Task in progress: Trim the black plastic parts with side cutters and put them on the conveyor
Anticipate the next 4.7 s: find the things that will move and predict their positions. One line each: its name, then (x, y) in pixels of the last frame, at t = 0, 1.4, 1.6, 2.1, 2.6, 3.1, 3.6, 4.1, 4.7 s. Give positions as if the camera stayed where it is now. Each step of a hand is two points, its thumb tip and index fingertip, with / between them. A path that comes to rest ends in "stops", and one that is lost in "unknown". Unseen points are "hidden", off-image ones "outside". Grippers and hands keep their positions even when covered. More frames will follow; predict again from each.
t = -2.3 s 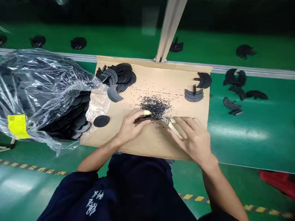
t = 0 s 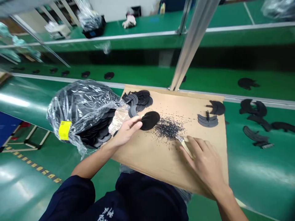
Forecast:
side cutters with cream handles: (184, 145) (199, 150) (202, 155) (190, 150) stops
black oval plastic assembly: (149, 120) (133, 79) stops
black curved plastic part with stem: (184, 79) hidden (158, 71) (182, 156) (180, 158) (161, 153) (162, 153) (159, 152) (156, 153)
flat black oval plastic disc: (122, 134) (122, 134) (122, 134) (122, 134) (122, 134) (122, 134) (153, 147) (138, 144) (151, 148)
right hand: (182, 146)/(185, 135) (191, 151)/(195, 142) (193, 154)/(195, 142) (178, 153)/(176, 142) (177, 156)/(176, 146) (160, 151)/(159, 147) (158, 152)/(157, 151) (158, 151)/(158, 150) (153, 153)/(157, 155)

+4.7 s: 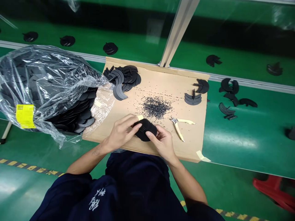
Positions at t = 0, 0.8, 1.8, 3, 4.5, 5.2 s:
side cutters with cream handles: (179, 125) (179, 125) (179, 125) (173, 130) (169, 127) (168, 130)
black curved plastic part with stem: (148, 131) (148, 130) (145, 138) (142, 131) (145, 116) (146, 130)
flat black oval plastic disc: (142, 128) (145, 131) (144, 139) (141, 131) (144, 116) (146, 131)
left hand: (140, 124)/(145, 118) (146, 130)/(147, 122) (148, 141)/(151, 133) (145, 133)/(146, 127) (146, 114)/(146, 110) (143, 126)/(150, 124)
right hand: (146, 131)/(149, 133) (147, 131)/(148, 131) (147, 139)/(144, 137) (170, 133)/(168, 121) (163, 128)/(161, 121) (162, 133)/(163, 120)

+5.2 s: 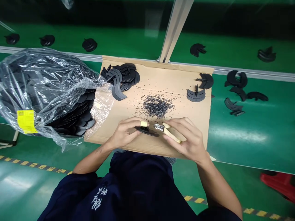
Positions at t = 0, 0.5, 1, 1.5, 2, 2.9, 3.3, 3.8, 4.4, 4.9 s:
side cutters with cream handles: (169, 131) (165, 133) (163, 136) (171, 128) (184, 128) (180, 128) stops
black curved plastic part with stem: (147, 131) (149, 132) (148, 136) (152, 126) (136, 56) (103, 44) stops
flat black oval plastic disc: (147, 132) (147, 133) (147, 136) (150, 125) (134, 59) hidden hidden hidden hidden hidden
black curved plastic part with stem: (197, 50) (197, 50) (197, 50) (197, 50) (197, 50) (198, 38) (198, 35) (134, 121) (123, 143) (135, 140)
flat black oval plastic disc: hidden hidden hidden hidden hidden hidden (88, 120) (91, 119) (124, 125) (134, 125)
left hand: (144, 128)/(150, 125) (145, 130)/(152, 124) (143, 131)/(150, 128) (147, 127)/(156, 121) (131, 50)/(132, 57) (74, 134)/(81, 127) (84, 123)/(88, 120) (89, 113)/(90, 113) (124, 115)/(130, 110) (138, 120)/(138, 118)
right hand: (163, 134)/(164, 121) (161, 136)/(160, 123) (160, 137)/(159, 127) (166, 129)/(165, 118) (178, 128)/(181, 118) unknown

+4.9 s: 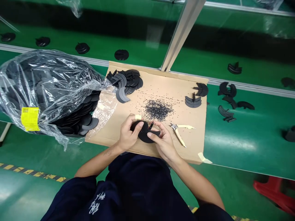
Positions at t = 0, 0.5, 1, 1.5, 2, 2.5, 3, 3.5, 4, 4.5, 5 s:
side cutters with cream handles: (179, 131) (179, 131) (179, 131) (179, 131) (179, 131) (179, 131) (179, 131) (177, 130) (171, 130) (168, 130) (164, 126)
black curved plastic part with stem: (148, 134) (148, 129) (147, 133) (147, 133) (144, 135) (146, 138) (147, 140) (140, 131) (148, 129) (149, 129) (146, 127)
flat black oval plastic disc: (138, 126) (134, 126) (142, 131) (144, 131) (142, 135) (144, 139) (145, 140) (140, 130) (150, 127) (153, 126) (148, 126)
left hand: (142, 122)/(142, 119) (137, 120)/(137, 119) (147, 122)/(148, 122) (146, 123)/(148, 123) (149, 139)/(150, 129) (148, 142)/(153, 132) (150, 144)/(153, 134) (146, 132)/(146, 127) (156, 128)/(157, 123) (159, 130)/(159, 123) (156, 127)/(157, 120)
right hand: (147, 132)/(150, 123) (147, 130)/(149, 132) (144, 134)/(148, 136) (144, 135)/(148, 137) (148, 138)/(144, 136) (150, 140)/(144, 136) (151, 141)/(144, 137) (172, 134)/(179, 118) (168, 134)/(167, 120) (166, 132)/(165, 120) (162, 126)/(162, 117)

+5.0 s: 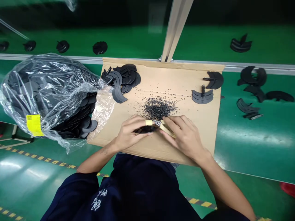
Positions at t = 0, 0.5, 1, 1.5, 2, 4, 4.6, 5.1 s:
side cutters with cream handles: (165, 128) (161, 139) (168, 138) (167, 139) (166, 142) (190, 124) stops
black curved plastic part with stem: (144, 129) (149, 123) (147, 133) (147, 138) (148, 143) (114, 39) (113, 44) (112, 47)
flat black oval plastic disc: (144, 130) (148, 125) (145, 135) (145, 141) (146, 146) (113, 36) hidden hidden
black curved plastic part with stem: (241, 45) (241, 45) (241, 45) (241, 45) (241, 45) (241, 45) (241, 45) (256, 37)
left hand: (153, 131)/(154, 122) (149, 127)/(146, 120) (145, 134)/(149, 129) (145, 138)/(150, 133) (144, 141)/(150, 139) (114, 49)/(112, 30) (135, 50)/(139, 51) (231, 53)/(232, 50)
right hand: (162, 128)/(161, 117) (156, 143)/(155, 131) (162, 144)/(161, 126) (161, 148)/(159, 128) (163, 149)/(158, 135) unknown

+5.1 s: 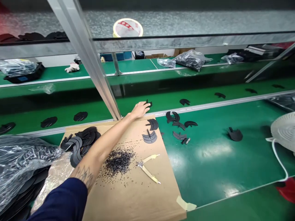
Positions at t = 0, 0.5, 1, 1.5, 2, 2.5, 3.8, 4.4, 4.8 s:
black curved plastic part with stem: (148, 104) (134, 103) (87, 192) (88, 198) (84, 205) (87, 207) (83, 207) (77, 220) outside
flat black oval plastic disc: hidden hidden hidden (12, 214) (78, 190) (73, 204) (81, 208) (78, 220) outside
left hand: (148, 108)/(150, 106) (137, 107)/(136, 104) (80, 195)/(89, 184) (3, 214)/(8, 209) (64, 212)/(71, 201) (77, 201)/(85, 190) (83, 207)/(87, 196) outside/(82, 206) outside/(84, 209)

